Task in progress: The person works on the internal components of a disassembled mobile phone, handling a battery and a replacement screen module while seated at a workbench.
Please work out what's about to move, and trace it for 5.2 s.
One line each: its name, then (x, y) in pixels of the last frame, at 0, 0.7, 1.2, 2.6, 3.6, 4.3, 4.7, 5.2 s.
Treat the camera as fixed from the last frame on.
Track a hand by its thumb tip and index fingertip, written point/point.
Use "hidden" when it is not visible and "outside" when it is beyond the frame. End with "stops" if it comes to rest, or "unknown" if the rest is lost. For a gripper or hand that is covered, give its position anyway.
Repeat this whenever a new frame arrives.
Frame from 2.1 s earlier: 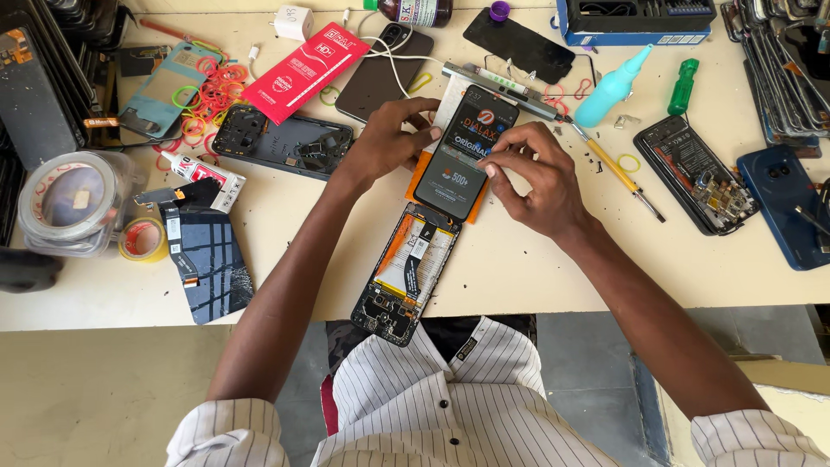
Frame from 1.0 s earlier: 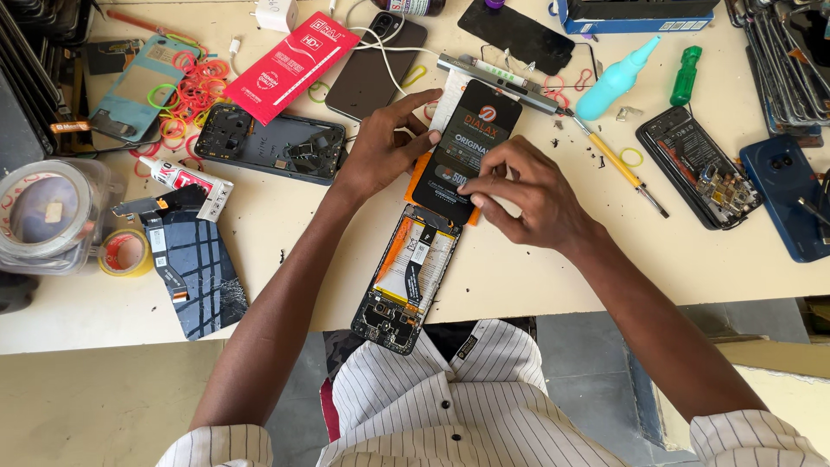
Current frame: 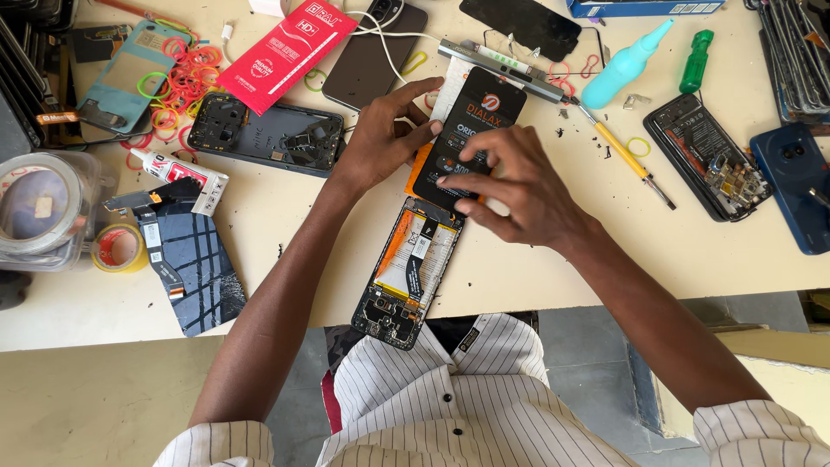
left hand: (441, 128)/(440, 81) (439, 127)/(441, 80) (438, 120)/(438, 83) (439, 123)/(441, 89) (450, 140)/(442, 94) (447, 165)/(438, 86) (443, 178)/(444, 84) (439, 138)/(434, 86)
right hand: (460, 206)/(448, 181) (505, 135)/(517, 92) (483, 157)/(476, 141) (488, 165)/(477, 137) (491, 170)/(470, 155) (492, 179)/(472, 167) (495, 182)/(476, 180) (484, 201)/(465, 185)

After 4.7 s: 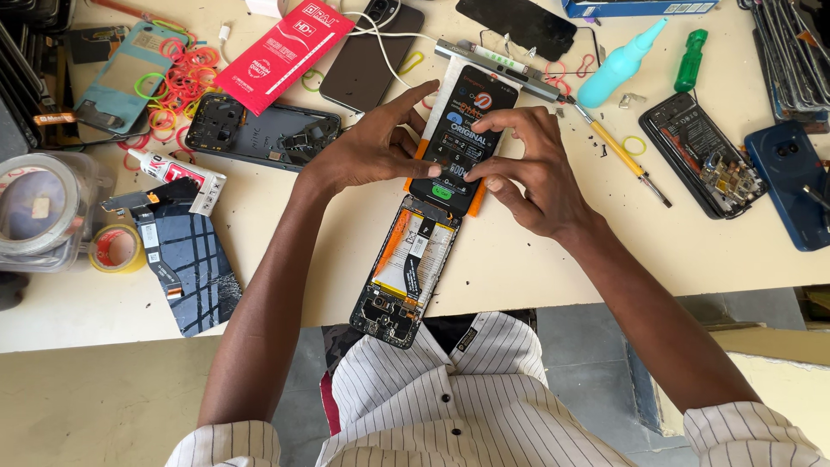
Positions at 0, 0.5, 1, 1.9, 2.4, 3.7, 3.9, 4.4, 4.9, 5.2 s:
left hand: (440, 179)/(440, 84) (435, 138)/(430, 86) (430, 138)/(437, 94) (431, 139)/(440, 94) (431, 140)/(439, 96) (432, 138)/(440, 97) (428, 143)/(440, 98) (432, 139)/(442, 99) stops
right hand: (492, 183)/(473, 180) (480, 201)/(461, 186) (490, 160)/(474, 126) (503, 148)/(489, 131) (487, 166)/(484, 140) (463, 244)/(463, 198) (444, 251)/(430, 195) (450, 237)/(446, 192) (465, 178)/(458, 136) (483, 148)/(487, 121)

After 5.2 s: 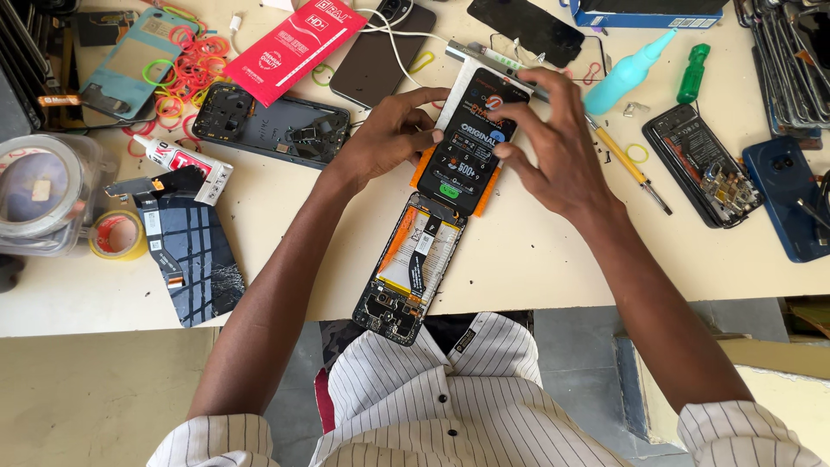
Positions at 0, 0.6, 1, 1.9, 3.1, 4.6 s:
right hand: (494, 146)/(496, 121) (483, 128)/(490, 82) (504, 121)/(513, 91) (498, 154)/(497, 129) (475, 173)/(479, 137) (494, 184)/(486, 161)

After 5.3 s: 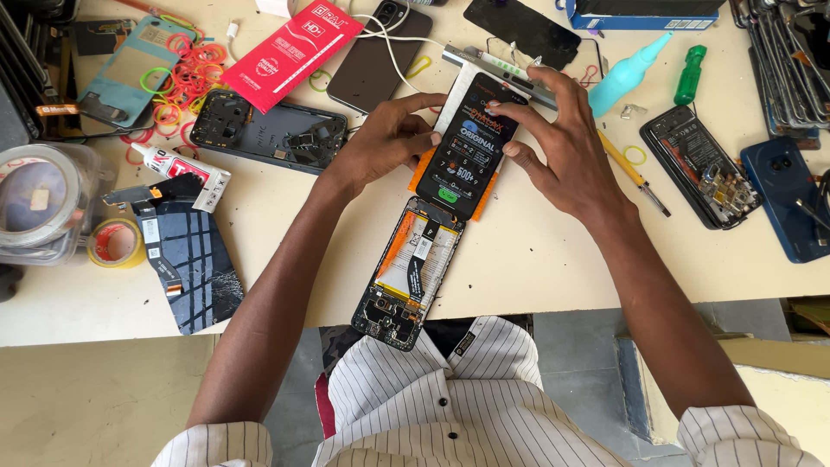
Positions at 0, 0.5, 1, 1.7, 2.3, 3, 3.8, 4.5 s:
left hand: (439, 141)/(451, 103) (441, 140)/(451, 102) (442, 139)/(452, 103) (440, 140)/(454, 103) (440, 142)/(450, 103) (440, 143)/(448, 103) (431, 122)/(432, 91) (411, 229)/(401, 199)
right hand: (495, 151)/(495, 115) (481, 182)/(473, 147) (466, 193)/(463, 154) (483, 171)/(480, 137) (543, 108)/(539, 92) (512, 138)/(512, 115) (511, 136)/(503, 118) (448, 272)/(451, 257)

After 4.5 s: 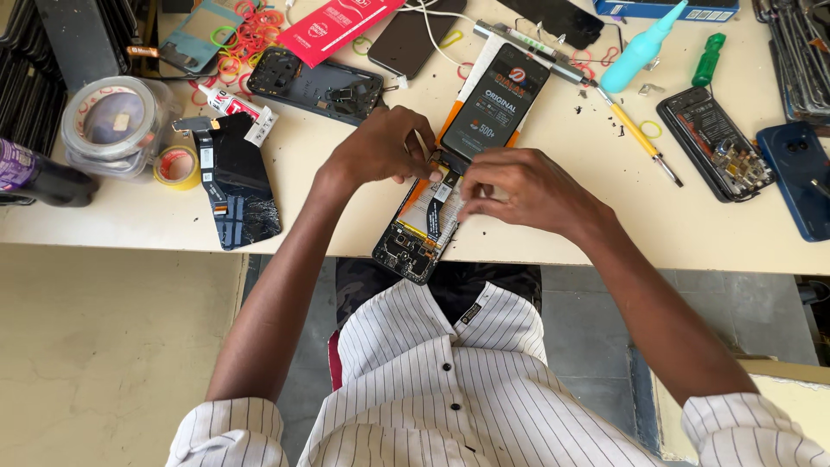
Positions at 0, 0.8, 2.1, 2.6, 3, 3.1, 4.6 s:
replacement screen with white and orange backing: (493, 106) (494, 113) (540, 161) (547, 173) stops
opened phone chassis with exposed battery: (423, 219) (438, 225) (416, 171) (422, 169) (422, 169) (419, 171) (413, 167)
left hand: (432, 180)/(426, 154) (473, 223)/(431, 100) (432, 213)/(480, 99) (445, 192)/(479, 104) (378, 125)/(387, 113) (377, 133)/(384, 117) (368, 133)/(369, 119)
right hand: (463, 215)/(468, 202) (535, 129)/(458, 88) (555, 197)/(525, 114) (554, 217)/(528, 122) (428, 154)/(423, 145) (408, 152)/(405, 143) (399, 148)/(389, 145)

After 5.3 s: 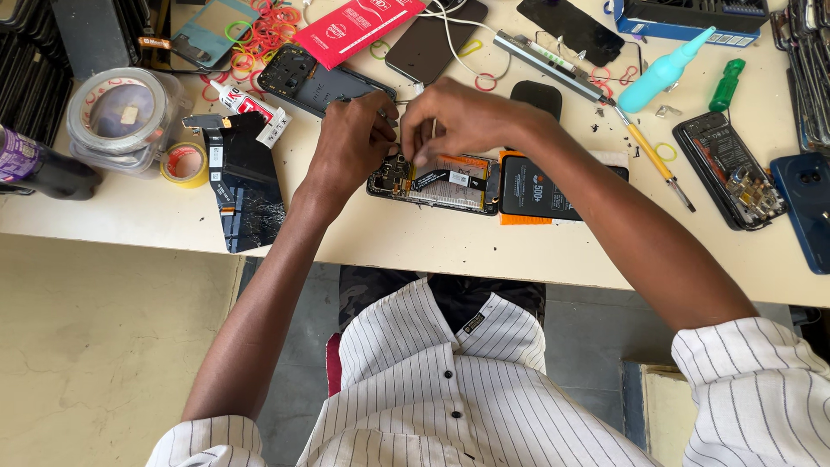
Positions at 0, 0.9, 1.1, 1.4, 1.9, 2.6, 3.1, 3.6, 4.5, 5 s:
replacement screen with white and orange backing: (564, 189) (564, 189) (564, 189) (564, 189) (564, 189) (565, 187) (558, 193) (570, 188) (573, 145) (556, 146)
left hand: (388, 143)/(392, 118) (383, 144)/(394, 118) (377, 143)/(394, 120) (380, 145)/(395, 121) (458, 192)/(454, 136) (501, 228)/(513, 135) (527, 243)/(549, 157) (531, 243)/(562, 168) (541, 215)/(537, 131) (527, 219)/(516, 88)
right hand: (421, 164)/(412, 157) (418, 183)/(409, 185) (417, 184)/(407, 184) (413, 185)/(404, 181) (556, 205)/(528, 124) (583, 232)/(558, 145) (590, 240)/(570, 158) (608, 225)/(587, 155) (722, 73)/(736, 65) (518, 204)/(532, 157)

